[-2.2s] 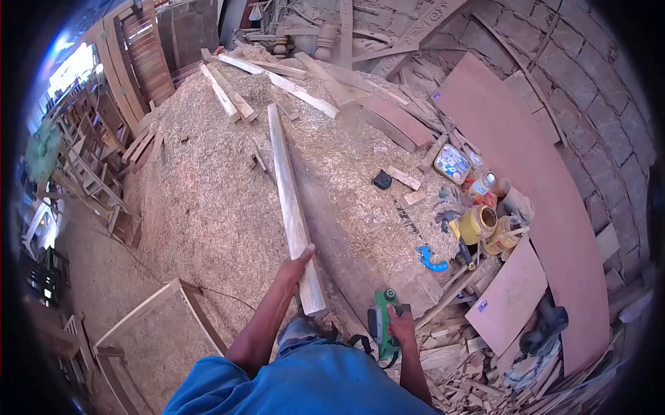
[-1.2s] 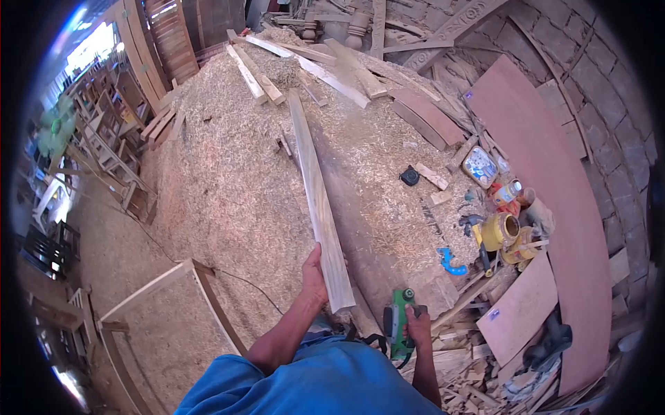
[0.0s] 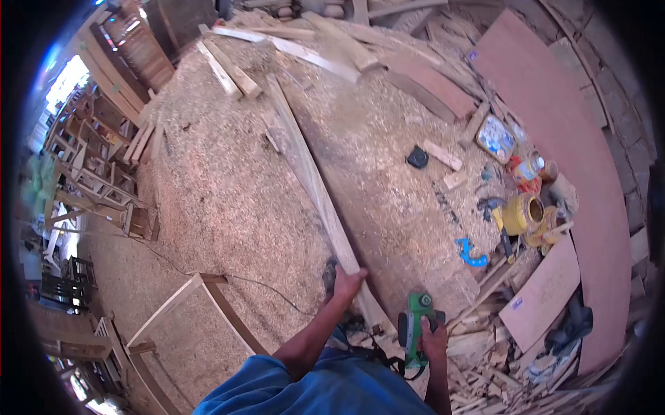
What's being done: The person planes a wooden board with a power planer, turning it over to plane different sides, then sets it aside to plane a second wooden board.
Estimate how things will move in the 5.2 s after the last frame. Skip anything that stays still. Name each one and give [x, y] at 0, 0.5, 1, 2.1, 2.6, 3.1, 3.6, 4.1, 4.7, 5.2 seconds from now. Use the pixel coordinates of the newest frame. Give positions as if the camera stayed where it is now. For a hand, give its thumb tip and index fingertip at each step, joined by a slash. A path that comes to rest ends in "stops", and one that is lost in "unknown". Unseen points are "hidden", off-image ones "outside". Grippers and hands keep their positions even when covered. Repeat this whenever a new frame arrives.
long wooden board: [315, 187] [330, 195] [326, 194] [336, 199] [335, 193] [332, 170] [332, 170] [336, 158] [358, 205] [350, 198]
green power planer: [419, 330] [418, 321] [417, 323] [393, 298] [386, 283] [347, 211] [297, 132] [289, 121] [333, 188] [308, 140]
left hand: [365, 269]/[349, 263] [375, 229]/[344, 215] [354, 199]/[330, 183] [348, 182]/[315, 164] [349, 182]/[317, 162] [323, 160]/[315, 160] [290, 211]/[290, 210] [332, 180]/[340, 176] [385, 266]/[391, 260] [391, 225]/[399, 222]
right hand: [424, 317]/[425, 323] [422, 318]/[424, 324] [420, 327]/[422, 328] [378, 324]/[393, 322] [365, 305]/[382, 306] [327, 229]/[343, 230] [282, 140]/[297, 141] [273, 125]/[289, 125] [326, 196]/[342, 198] [298, 139]/[314, 143]

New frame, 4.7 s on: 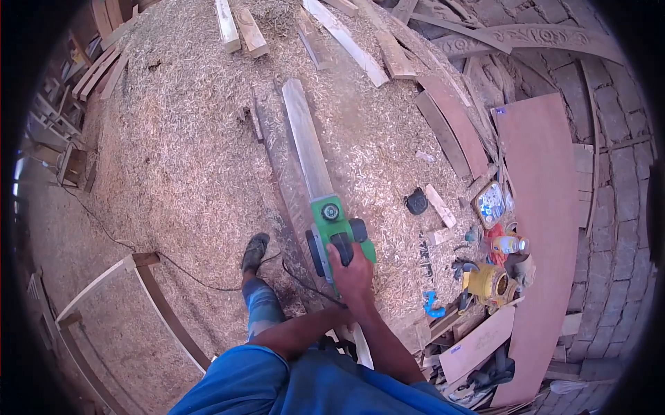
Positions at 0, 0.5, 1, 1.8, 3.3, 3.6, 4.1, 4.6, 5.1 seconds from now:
long wooden board: [330, 223] [333, 225] [329, 204] [323, 201] [311, 220] [311, 213] [303, 217] [308, 211] [323, 201]
green power planer: [339, 237] [320, 157] [296, 89] [364, 270] [387, 349] [381, 309] [379, 327] [384, 331] [369, 250]
left hand: [361, 315]/[366, 309] [390, 293]/[395, 286] [366, 309]/[367, 300] [312, 302]/[303, 294] [329, 149]/[303, 144] [323, 148]/[295, 141] [321, 146]/[293, 138] [328, 152]/[301, 145] [332, 156]/[306, 147]
right hand: [329, 248]/[345, 251] [308, 152]/[326, 164] [289, 67]/[303, 77] [381, 261]/[378, 265] [410, 364]/[395, 361] [400, 314]/[392, 310] [396, 338]/[387, 334] [405, 343]/[394, 341] [391, 249]/[380, 253]

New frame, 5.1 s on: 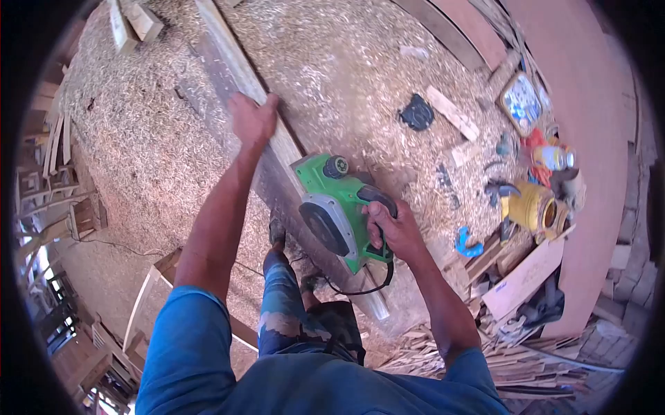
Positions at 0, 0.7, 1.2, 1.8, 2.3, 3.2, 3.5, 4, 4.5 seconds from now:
long wooden board: [286, 150] [258, 112] [249, 100] [259, 146] [239, 115] [219, 90] [259, 138] [314, 175] [272, 173]
green power planer: [341, 210] [261, 83] [241, 58] [238, 132] [191, 42] [260, 119] [427, 310] [431, 358] [434, 347]
left hand: [274, 93]/[242, 96] [216, 90]/[249, 98] [315, 207]/[327, 193] [333, 276]/[347, 266] [334, 277]/[342, 267] [282, 257]/[282, 243] [319, 238]/[291, 220] [354, 213]/[307, 208] [266, 203]/[255, 201]
right hand: [370, 205]/[363, 207] [284, 52]/[290, 77] [256, 16]/[261, 38] [241, 113]/[261, 132] [183, 14]/[203, 23] [275, 91]/[278, 102] [442, 287]/[438, 289] [449, 343]/[444, 338] [453, 329]/[444, 332]

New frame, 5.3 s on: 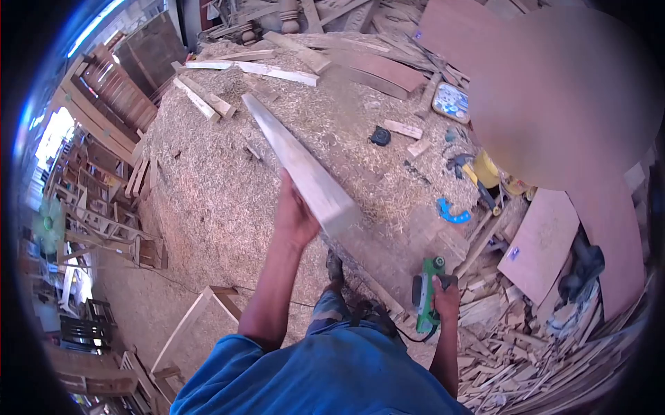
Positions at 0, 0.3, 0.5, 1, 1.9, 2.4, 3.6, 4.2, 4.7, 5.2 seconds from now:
long wooden board: [296, 166] [277, 140] [285, 149] [311, 184] [319, 197] [312, 191] [301, 199] [305, 204] [297, 178] [295, 163]
green power planer: [430, 295] [430, 296] [430, 294] [425, 287] [387, 271] [376, 253] [327, 181] [385, 263] [367, 235] [333, 189]
left hand: [283, 169]/[319, 165] [248, 136]/[282, 125] [253, 138]/[292, 134] [349, 222]/[324, 214] [323, 163]/[300, 152] [324, 163]/[298, 151] [296, 134]/[284, 134] [301, 136]/[277, 133] [298, 136]/[284, 135] [306, 146]/[300, 136]
right hand: [434, 278]/[441, 281] [434, 279]/[439, 282] [434, 280]/[438, 282] [431, 283]/[432, 288] [381, 294]/[397, 288] [368, 274]/[385, 269] [299, 176]/[315, 180] [374, 286]/[394, 281] [353, 253]/[374, 253] [320, 204]/[339, 206]

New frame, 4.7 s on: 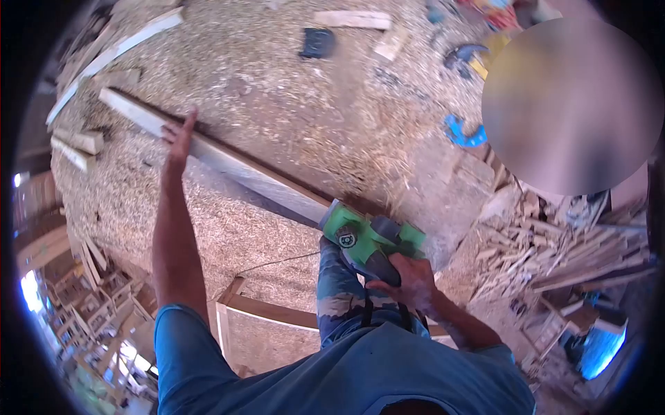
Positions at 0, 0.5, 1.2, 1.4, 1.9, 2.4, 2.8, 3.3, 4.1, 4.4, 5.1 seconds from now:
long wooden board: [223, 158] [207, 145] [188, 128] [188, 128] [192, 127] [238, 160] [234, 161] [215, 142] [236, 159] [228, 152] [232, 156]
green power planer: [371, 243] [285, 201] [174, 152] [150, 141] [115, 128] [159, 175] [138, 159] [108, 136] [145, 169] [121, 149] [141, 157]
left hand: [188, 113]/[172, 117] [206, 118]/[193, 106] [160, 171]/[156, 170] [199, 217]/[190, 210] [212, 164]/[205, 134] [311, 237]/[303, 196] [295, 220]/[294, 201] [298, 217]/[301, 203] [308, 238]/[305, 199] [299, 215]/[300, 203] [303, 223]/[299, 201]
right hand: [366, 288]/[392, 269] [281, 243]/[310, 224] [164, 173]/[191, 151] [141, 156]/[163, 138] [96, 130]/[111, 110] [142, 182]/[166, 158] [120, 165]/[140, 141] [83, 141]/[104, 121] [131, 178]/[152, 156] [103, 153]/[121, 133] [125, 161]/[142, 140]

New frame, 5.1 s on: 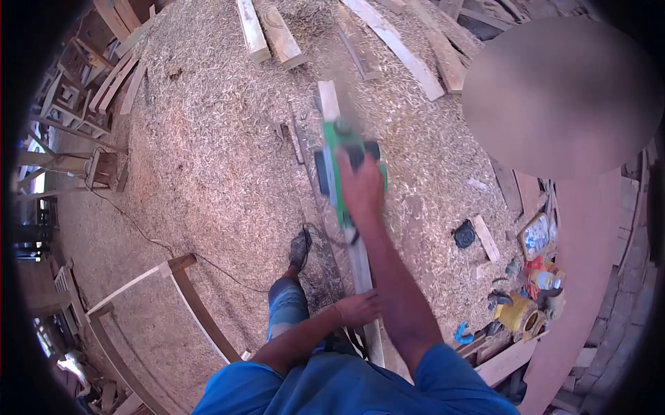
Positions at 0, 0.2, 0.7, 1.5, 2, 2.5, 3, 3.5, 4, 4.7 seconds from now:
long wooden board: [353, 228] [354, 232] [352, 227] [350, 207] [352, 249] [343, 242] [343, 245] [349, 237] [352, 232] [355, 212]
green power planer: [347, 171] [362, 237] [345, 156] [341, 118] [416, 395] [413, 403] [399, 384] [399, 372] [398, 349] [395, 303]
left hand: [369, 325]/[380, 312] [361, 333]/[380, 315] [369, 320]/[376, 312] [378, 327]/[387, 308] [383, 314]/[369, 295] [375, 225]/[363, 196] [375, 198]/[358, 173] [375, 203]/[358, 174] [376, 208]/[362, 179] [384, 205]/[358, 175]
right hand: [339, 153]/[358, 158] [354, 241]/[369, 243] [332, 136]/[355, 148] [329, 93]/[347, 102] [424, 392]/[423, 388] [418, 414]/[415, 410] [391, 405]/[399, 398] [390, 394]/[404, 386] [388, 373]/[402, 368] [384, 317]/[397, 316]

